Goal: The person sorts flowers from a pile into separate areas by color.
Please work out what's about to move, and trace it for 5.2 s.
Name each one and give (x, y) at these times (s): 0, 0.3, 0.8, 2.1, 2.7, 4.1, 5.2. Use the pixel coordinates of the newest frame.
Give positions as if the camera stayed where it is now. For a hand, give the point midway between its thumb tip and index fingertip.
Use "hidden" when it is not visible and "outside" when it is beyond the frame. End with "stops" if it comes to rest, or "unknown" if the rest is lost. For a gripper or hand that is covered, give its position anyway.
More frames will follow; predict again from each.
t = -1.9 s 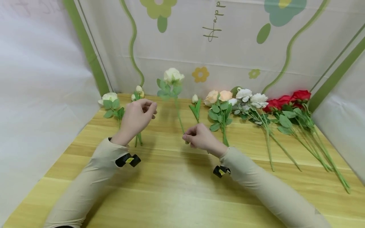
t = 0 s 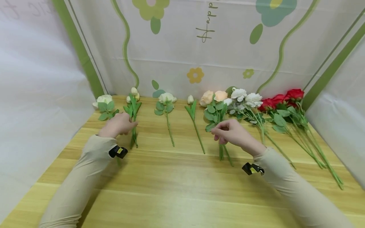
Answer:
white tulip: (135, 110) (135, 110) (136, 112) (134, 107) (165, 97) (194, 117) (195, 118)
left hand: (131, 127) (131, 130) (133, 131) (128, 120) (163, 120) (190, 150) (185, 154)
right hand: (213, 134) (218, 136) (219, 137) (218, 138) (213, 135) (197, 132) (196, 127)

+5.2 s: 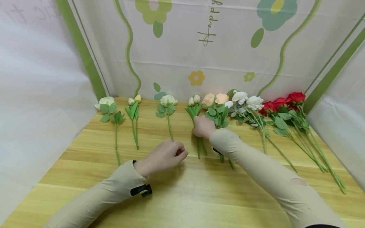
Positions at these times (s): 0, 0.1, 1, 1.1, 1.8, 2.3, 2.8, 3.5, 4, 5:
white tulip: (132, 118) (132, 118) (132, 118) (132, 118) (132, 118) (133, 118) (133, 113) (160, 102) (194, 118) (196, 120)
left hand: (186, 156) (185, 156) (142, 128) (137, 128) (131, 134) (129, 136) (121, 127) (156, 125) (188, 147) (190, 155)
right hand: (197, 129) (196, 130) (218, 136) (220, 137) (221, 137) (221, 139) (219, 140) (210, 141) (195, 140) (203, 128)

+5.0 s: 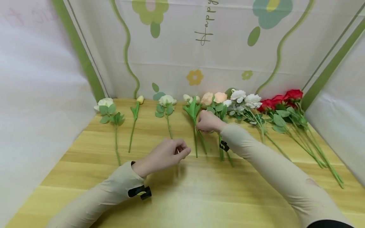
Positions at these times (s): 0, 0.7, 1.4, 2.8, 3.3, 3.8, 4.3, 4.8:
pale yellow tulip: (135, 122) (135, 122) (135, 122) (135, 122) (142, 119) (141, 116) (153, 101) (195, 124)
left hand: (189, 153) (187, 155) (153, 131) (132, 138) (134, 131) (133, 123) (145, 118) (179, 147)
right hand: (202, 127) (197, 130) (204, 132) (210, 142) (210, 143) (210, 143) (204, 141) (192, 141)

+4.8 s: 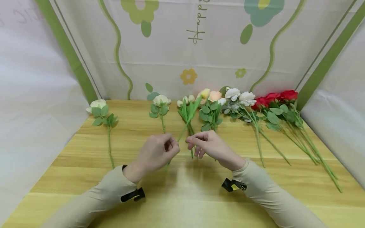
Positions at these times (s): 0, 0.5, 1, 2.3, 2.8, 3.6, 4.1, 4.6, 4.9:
pale yellow tulip: (187, 125) (190, 125) (190, 115) (185, 124) stops
long-stemmed cream rose: (109, 127) (109, 127) (109, 127) (109, 127) (107, 126) (127, 111) (146, 109) (150, 107) (152, 108)
left hand: (173, 148) (182, 158) (180, 160) (120, 126) (107, 143) (130, 118) (154, 117) (156, 118) (148, 118)
right hand: (187, 142) (185, 142) (194, 125) (202, 138) (210, 140) (204, 141) (170, 154) (163, 158) (166, 148)

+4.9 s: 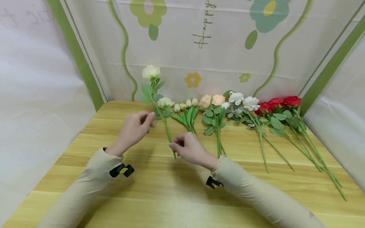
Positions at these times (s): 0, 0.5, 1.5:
long-stemmed cream rose: (159, 109) (162, 116) (155, 126)
left hand: (154, 119) (148, 124) unknown

